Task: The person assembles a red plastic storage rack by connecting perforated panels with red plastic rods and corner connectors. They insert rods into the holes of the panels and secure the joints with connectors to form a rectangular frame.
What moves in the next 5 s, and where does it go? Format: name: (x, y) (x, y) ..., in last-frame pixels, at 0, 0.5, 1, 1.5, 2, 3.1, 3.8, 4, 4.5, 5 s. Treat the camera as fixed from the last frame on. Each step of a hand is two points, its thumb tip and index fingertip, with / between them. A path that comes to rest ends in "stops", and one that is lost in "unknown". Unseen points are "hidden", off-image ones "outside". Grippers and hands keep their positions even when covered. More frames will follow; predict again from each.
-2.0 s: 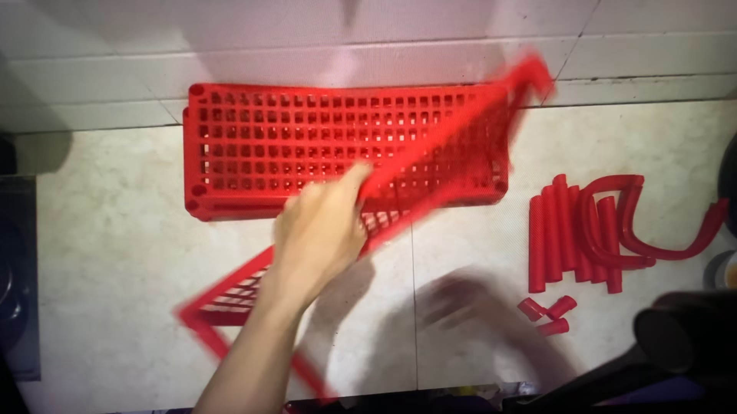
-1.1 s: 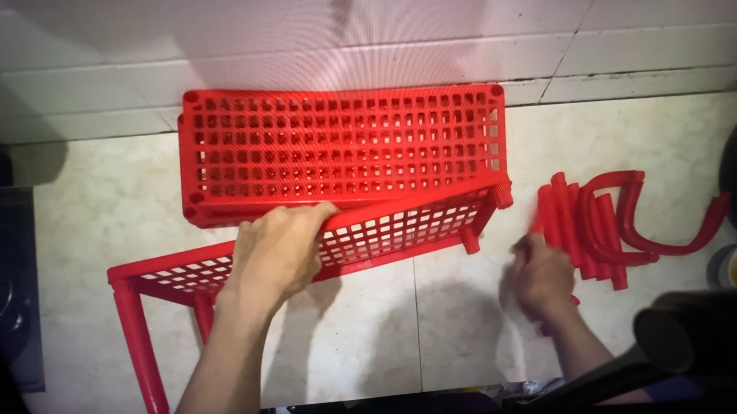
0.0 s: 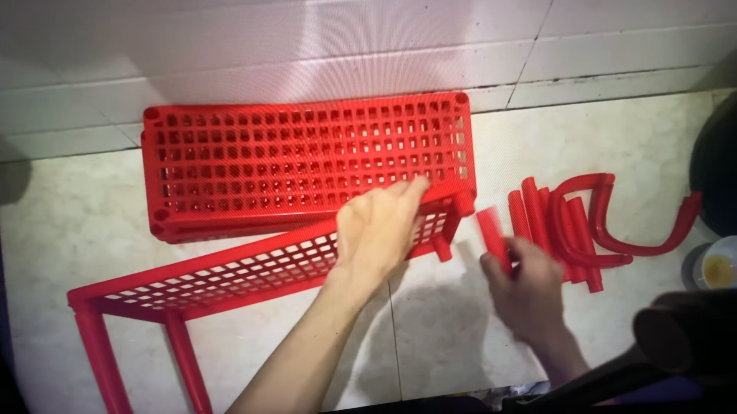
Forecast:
red perforated rack panel: (282, 262) (265, 276) stops
straight red plastic rod: (504, 259) (476, 274) (473, 277) (475, 284) (474, 283) stops
left hand: (415, 216)/(421, 186) (393, 220)/(407, 199) (397, 229)/(420, 198) (400, 232)/(425, 197) (401, 230)/(434, 186) (403, 233)/(428, 195) (399, 231)/(426, 193) stops
right hand: (485, 256)/(501, 243) (458, 270)/(468, 249) (455, 259)/(464, 248) (475, 250)/(440, 259) (453, 263)/(467, 263) (476, 242)/(445, 260) (456, 256)/(471, 267) (458, 253)/(466, 276) (465, 247)/(456, 274) (474, 247)/(451, 270)

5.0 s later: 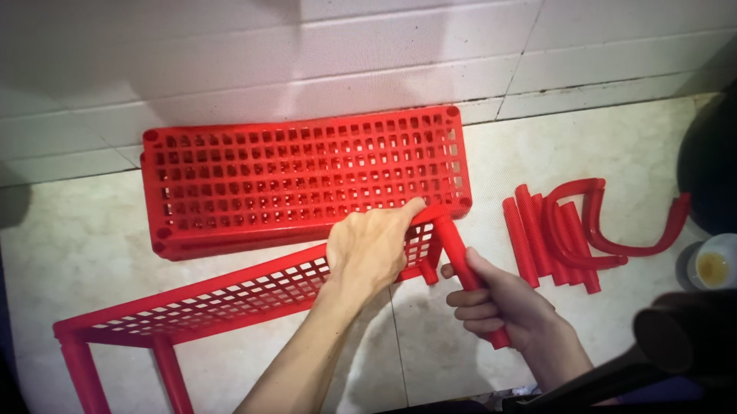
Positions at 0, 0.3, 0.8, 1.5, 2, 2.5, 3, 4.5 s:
red perforated rack panel: (266, 287) (265, 286) (268, 284) (266, 285) (262, 282) (252, 284) (253, 277) (270, 211)
straight red plastic rod: (472, 283) (471, 283) (470, 284) (468, 282) (463, 279) (452, 261) (452, 259) (441, 133)
straight red plastic rod: (521, 243) (521, 243) (521, 243) (521, 243) (521, 243) (521, 243) (509, 248) (511, 220)
left hand: (392, 239)/(418, 201) (392, 240)/(418, 202) (394, 239)/(419, 203) (394, 239)/(417, 203) (385, 232)/(408, 201) (384, 219)/(383, 193) (387, 217)/(379, 197) (365, 92)/(359, 32)
right hand: (469, 252)/(448, 276) (472, 250)/(445, 271) (450, 265)/(461, 284) (453, 249)/(454, 285) (471, 250)/(449, 288) (514, 293)/(529, 278) (500, 286)/(517, 263) (482, 252)/(468, 248)

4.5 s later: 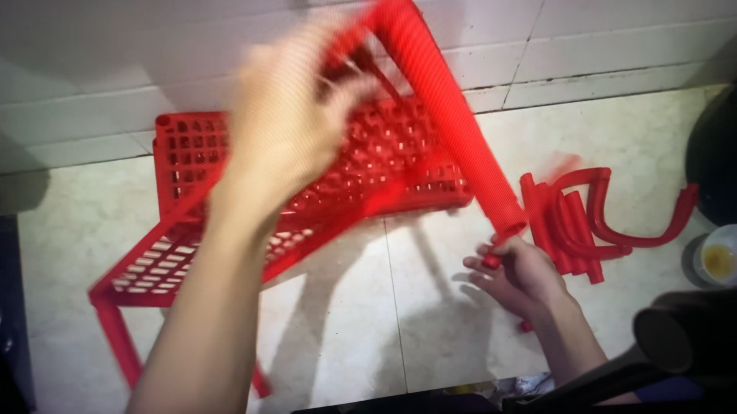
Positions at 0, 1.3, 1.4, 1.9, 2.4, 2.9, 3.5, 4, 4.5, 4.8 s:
red perforated rack panel: (282, 201) (321, 277) (322, 278) (315, 283) (299, 284) (298, 284) (295, 284) (291, 284) (285, 284) (284, 283)
straight red plastic rod: (455, 121) (457, 154) (460, 156) (453, 162) (438, 170) (443, 167) (436, 167) (433, 165) (426, 167) (427, 165)
straight red plastic rod: (527, 210) (499, 249) (498, 253) (484, 254) (507, 232) (488, 242) (445, 245) (436, 249) (430, 250) (430, 243)
left hand: (376, 79)/(371, 18) (423, 284)/(411, 278) (425, 295)/(417, 303) (423, 295)/(443, 303) (428, 299)/(438, 297) (434, 290)/(445, 285) (426, 288)/(438, 288) (422, 293)/(437, 290) (417, 291)/(431, 285) (418, 289)/(431, 283)
right hand: (494, 244)/(480, 240) (472, 280)/(469, 289) (473, 281)/(467, 290) (470, 274)/(460, 289) (481, 251)/(470, 272) (447, 283)/(453, 274) (432, 290)/(436, 271) (425, 291)/(420, 250) (430, 283)/(421, 257) (425, 278)/(426, 246)

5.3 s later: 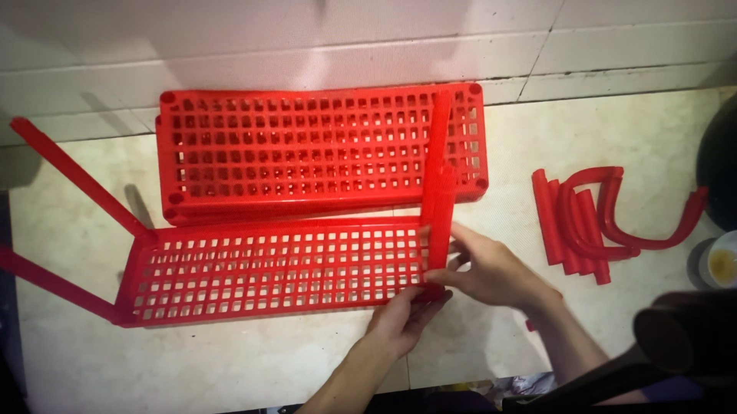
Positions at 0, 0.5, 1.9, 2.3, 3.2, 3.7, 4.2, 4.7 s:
red perforated rack panel: (286, 271) (284, 271) (299, 271) (300, 271) (304, 271) stops
straight red plastic rod: (435, 158) (434, 156) (451, 152) (452, 154) (455, 153) stops
straight red plastic rod: (440, 232) (437, 231) (455, 224) (459, 224) (457, 226) (468, 221) stops
left hand: (418, 285)/(431, 281) (416, 285)/(429, 280) (434, 284)/(444, 281) (440, 285)/(444, 285) (436, 284)/(448, 283) stops
right hand: (428, 277)/(418, 227) (428, 272)/(429, 250) (435, 207)/(430, 214) (446, 206)/(442, 212) (440, 214)/(436, 223) (446, 214)/(440, 221) (426, 223)/(452, 235) (446, 206)/(439, 213)

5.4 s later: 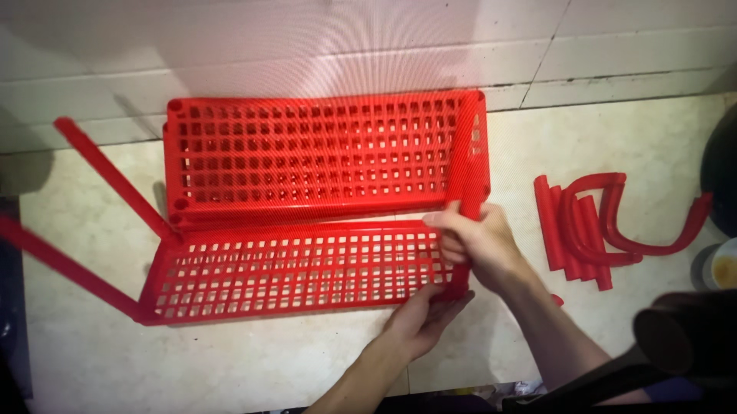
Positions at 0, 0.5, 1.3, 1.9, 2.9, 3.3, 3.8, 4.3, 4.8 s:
straight red plastic rod: (461, 158) (458, 158) (457, 161) (453, 164) (454, 166) (460, 167) (454, 168) (463, 173) (458, 176)
straight red plastic rod: (468, 225) (463, 227) (455, 227) (459, 232) (460, 239) (458, 234) (458, 235) (457, 236) (454, 245)
left hand: (439, 287)/(455, 282) (433, 289)/(448, 291) (430, 290)/(446, 284) (428, 296)/(444, 290) (427, 299)/(443, 294) (430, 297)/(445, 293) (426, 297)/(441, 294) (430, 303)/(445, 299) (423, 307)/(437, 304)
right hand: (432, 220)/(451, 230) (445, 209)/(439, 216) (426, 222)/(430, 232) (426, 240)/(449, 252) (427, 244)/(437, 259) (427, 234)/(441, 249) (426, 236)/(434, 250) (427, 241)/(440, 258) (422, 247)/(430, 262)

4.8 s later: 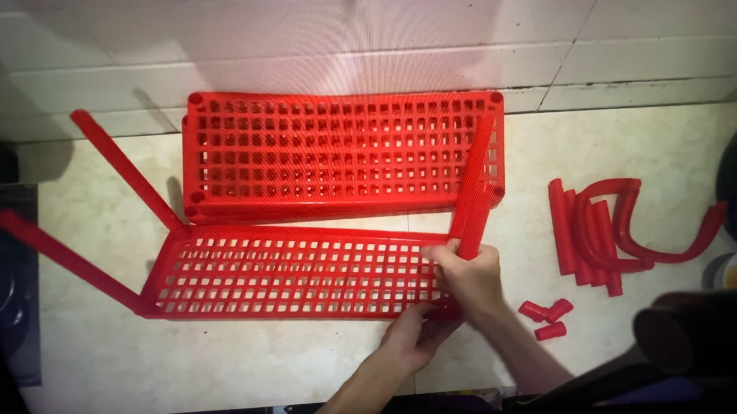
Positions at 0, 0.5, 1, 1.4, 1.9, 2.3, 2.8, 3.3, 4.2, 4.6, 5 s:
red perforated rack panel: (309, 275) (308, 273) (288, 280) (285, 252) (311, 218) (304, 218) (291, 220) (299, 227) (330, 235) (364, 238) (386, 229)
straight red plastic rod: (472, 176) (473, 180) (450, 180) (498, 199) (501, 227) (485, 247) (464, 274) (457, 284) (472, 319) (454, 350) (453, 350)
straight red plastic rod: (469, 246) (465, 243) (451, 268) (470, 313) (404, 330) (380, 336) (358, 357) (351, 371) (339, 389) (307, 386) (309, 369)
left hand: (432, 308)/(446, 306) (432, 304)/(448, 302) (416, 315)/(420, 303) (411, 328)/(412, 313) (383, 323)/(391, 294) (366, 313)/(370, 298) (358, 319)/(360, 315) (362, 325)/(364, 322) (348, 323)/(350, 320) (353, 324)/(350, 322) (369, 314)/(366, 307)
right hand: (435, 247)/(443, 263) (439, 243)/(443, 258) (420, 260)/(423, 281) (484, 226)/(475, 230) (461, 231)/(466, 237) (446, 252)/(455, 253) (440, 288)/(433, 273) (421, 293)/(416, 295) (433, 326)/(436, 333) (417, 366)/(427, 368) (415, 353)/(420, 360)

